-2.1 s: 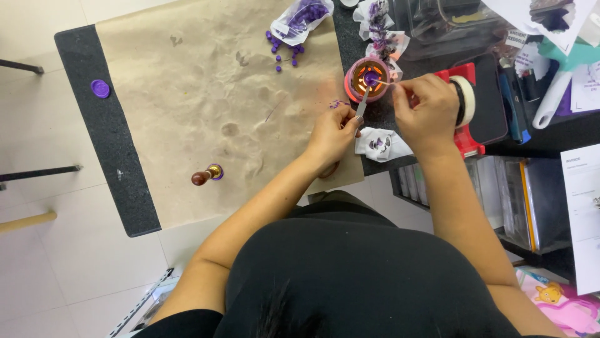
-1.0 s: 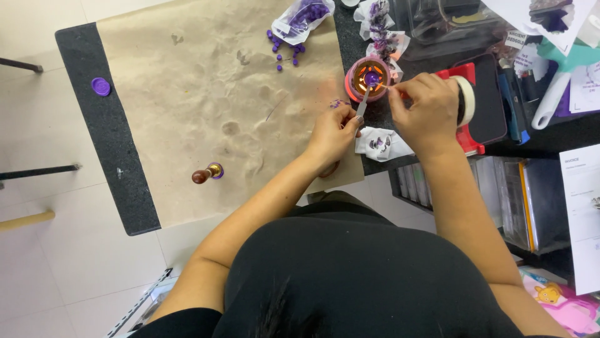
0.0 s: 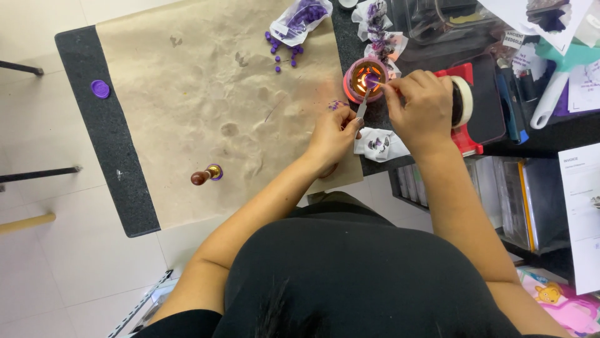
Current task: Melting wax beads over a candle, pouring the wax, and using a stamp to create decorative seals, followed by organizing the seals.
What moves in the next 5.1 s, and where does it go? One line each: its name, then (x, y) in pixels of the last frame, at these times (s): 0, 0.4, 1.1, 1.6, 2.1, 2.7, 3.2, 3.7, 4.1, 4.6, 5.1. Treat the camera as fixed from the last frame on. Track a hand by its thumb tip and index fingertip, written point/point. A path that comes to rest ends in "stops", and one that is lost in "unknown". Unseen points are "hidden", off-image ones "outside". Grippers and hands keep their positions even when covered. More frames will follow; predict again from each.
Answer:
metal wax melting spoon: (364, 102) (363, 103) (365, 101) (365, 101) (365, 102) (365, 102) (362, 101) (341, 101) (334, 120) (300, 137) (283, 116)
thin wooden stirring swab: (380, 84) (380, 89) (388, 87) (385, 91) (384, 94) (387, 94) (387, 104) (352, 120) stops
left hand: (359, 118)/(361, 125) (358, 119)/(360, 125) (359, 116)/(363, 124) (359, 116)/(362, 123) (359, 117)/(362, 123) (358, 117)/(362, 123) (355, 115)/(359, 121) (334, 120)/(338, 125) (331, 141)/(335, 144) (295, 164)/(299, 160) (284, 176)/(273, 155)
right hand: (384, 84)/(391, 89) (385, 88)/(391, 93) (397, 91)/(400, 91) (396, 98)/(395, 104) (395, 99)/(389, 111) (396, 100)/(390, 112) (396, 109)/(391, 120) (367, 122)/(369, 123) (336, 135)/(333, 133) (305, 141)/(304, 144) (292, 115)/(290, 119)

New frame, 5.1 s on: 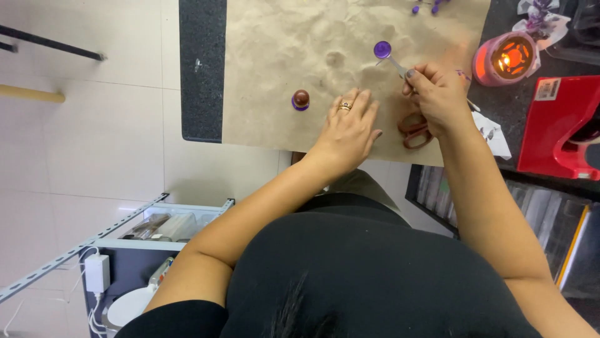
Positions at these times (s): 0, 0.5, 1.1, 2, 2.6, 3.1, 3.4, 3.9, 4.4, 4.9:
metal wax melting spoon: (398, 68) (385, 59) (386, 57) (384, 55) stops
left hand: (378, 133)/(375, 106) (394, 124)/(382, 78) (411, 126)/(390, 68) (420, 130)/(394, 67) (420, 131)/(395, 65) (421, 132)/(396, 64) (421, 132)/(396, 65) (423, 131)/(400, 58) (427, 134)/(403, 55) (425, 133)/(405, 57)
right hand: (410, 70)/(405, 73) (393, 62)/(392, 69) (398, 62)/(395, 65) (399, 60)/(395, 65) (398, 58)/(395, 63) (404, 58)/(401, 63) (405, 58)/(401, 64) (407, 59)/(404, 63) stops

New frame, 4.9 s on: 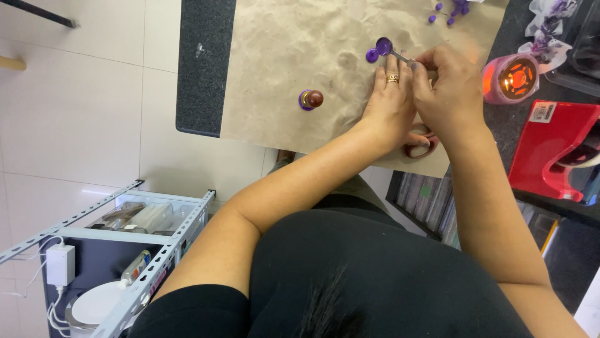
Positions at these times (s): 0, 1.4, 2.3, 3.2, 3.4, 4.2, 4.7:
metal wax melting spoon: (402, 58) (397, 61) (406, 57) (397, 66) stops
left hand: (427, 143)/(417, 66) (430, 126)/(416, 63) (415, 147)/(404, 116) (375, 30)/outside (375, 30)/outside stops
right hand: (420, 68)/(418, 68) (415, 71)/(416, 69) (427, 69)/(416, 67) (425, 81)/(417, 69) (422, 83)/(413, 72) (424, 91)/(409, 72) (420, 90)/(404, 72)

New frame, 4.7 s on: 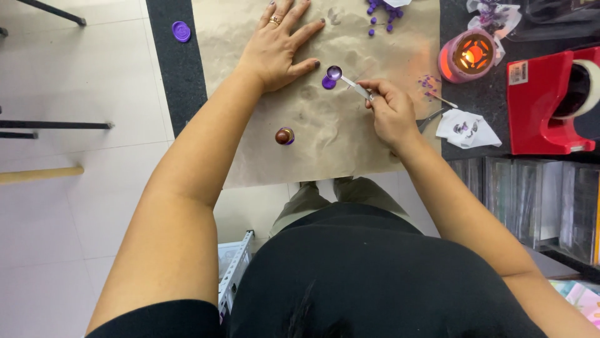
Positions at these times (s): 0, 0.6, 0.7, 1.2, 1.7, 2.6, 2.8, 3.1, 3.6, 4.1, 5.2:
metal wax melting spoon: (353, 84) (448, 117) (481, 133) (486, 134) (487, 95) (487, 76) stops
pinch of purple wax beads: hidden hidden hidden hidden hidden hidden hidden hidden (393, 25) hidden (474, 53)
right hand: (377, 97)/(358, 85) (459, 132)/(452, 120) (489, 151)/(486, 137) (505, 147)/(501, 137) (503, 118)/(502, 101) (514, 81)/(513, 60) (437, 62)/(428, 39) (387, 32)/(389, 9) (392, 30)/(390, 20) (460, 41)/(458, 30) (392, 39)/(392, 24)

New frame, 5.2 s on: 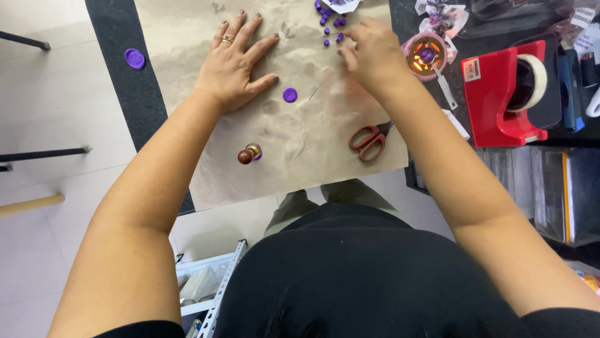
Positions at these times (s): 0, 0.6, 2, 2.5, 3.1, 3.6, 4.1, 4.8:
left hand: (277, 78)/(276, 37) (276, 80)/(274, 39) (229, 80)/(232, 66) (228, 140)/(219, 114) (234, 143)/(216, 113) stops
right hand: (346, 48)/(344, 33) (433, 41)/(429, 36) (334, 108)/(322, 99) (249, 161)/(239, 150) (246, 159)/(237, 156) stops

